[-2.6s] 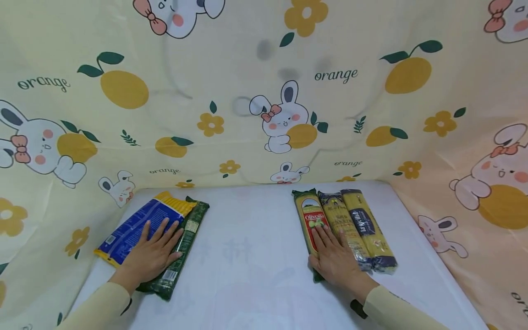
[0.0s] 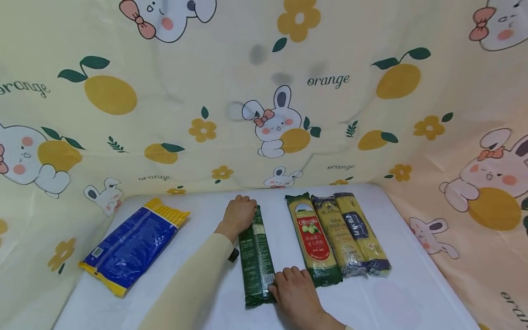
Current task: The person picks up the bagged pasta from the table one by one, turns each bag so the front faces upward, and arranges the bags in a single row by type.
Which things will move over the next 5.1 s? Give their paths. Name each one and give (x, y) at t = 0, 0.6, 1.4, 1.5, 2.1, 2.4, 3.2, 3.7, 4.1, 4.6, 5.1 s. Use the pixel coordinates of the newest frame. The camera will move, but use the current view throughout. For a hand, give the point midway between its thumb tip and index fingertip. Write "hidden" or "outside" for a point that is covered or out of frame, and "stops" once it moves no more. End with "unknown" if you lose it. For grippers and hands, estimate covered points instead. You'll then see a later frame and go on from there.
green Olivoila spaghetti bag: (257, 256) (256, 256) (258, 238) (257, 236) (259, 222) (258, 218) (264, 224) (257, 228) (249, 226) (245, 226) (251, 229)
left hand: (260, 208) (259, 205) (258, 182) (260, 180) (259, 169) (251, 168) (270, 180) (255, 178) (241, 181) (234, 180) (233, 179)
right hand: (278, 287) (279, 287) (280, 276) (280, 275) (281, 263) (281, 259) (270, 273) (276, 264) (272, 260) (268, 262) (279, 262)

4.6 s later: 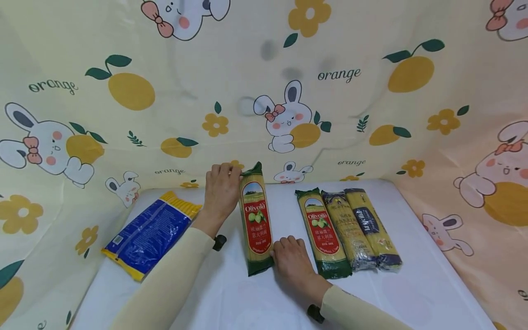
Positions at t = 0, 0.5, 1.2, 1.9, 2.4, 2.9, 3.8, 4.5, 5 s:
green Olivoila spaghetti bag: (256, 219) (261, 222) (279, 232) (287, 235) stops
blue and yellow orecchiette bag: (152, 235) (152, 235) (152, 235) (152, 235) (152, 235) (152, 235) (153, 234) (155, 236) (172, 240)
left hand: (245, 174) (245, 174) (263, 185) (273, 189) (284, 217) (292, 230) (167, 214) (164, 222) (183, 228)
right hand: (278, 254) (288, 255) (304, 262) (312, 262) (295, 257) (295, 253) stops

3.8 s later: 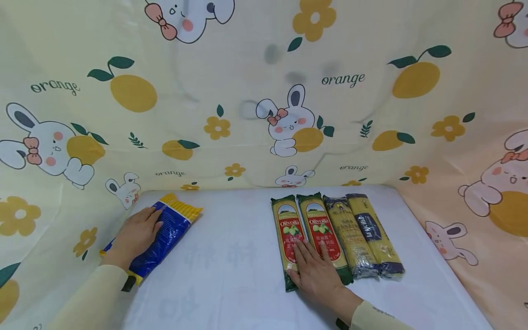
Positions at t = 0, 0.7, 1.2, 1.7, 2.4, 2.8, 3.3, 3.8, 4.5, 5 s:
blue and yellow orecchiette bag: (152, 237) (154, 239) (171, 243) (180, 245) (186, 246) (203, 245) (232, 250) stops
left hand: (167, 217) (164, 224) (183, 231) (192, 234) (185, 228) (209, 237) (240, 248) (233, 239) (260, 213) (253, 205)
right hand: (296, 257) (295, 258) (295, 258) (295, 259) (295, 258) (295, 258) (295, 258) (293, 263) (267, 287) (266, 285)

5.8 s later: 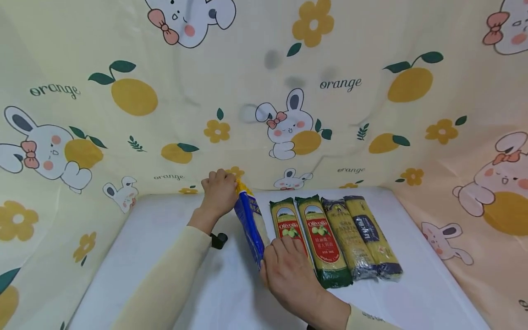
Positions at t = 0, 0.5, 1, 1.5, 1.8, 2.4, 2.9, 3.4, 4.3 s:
blue and yellow orecchiette bag: (252, 225) (248, 232) (246, 232) (241, 238) (240, 239) (235, 243) (227, 255) (226, 252) (241, 240)
left hand: (241, 184) (237, 188) (243, 189) (231, 197) (234, 197) (225, 203) (208, 217) (209, 216) (242, 221)
right hand: (270, 260) (270, 255) (259, 259) (244, 265) (241, 267) (235, 277) (264, 269) (262, 263) (272, 259)

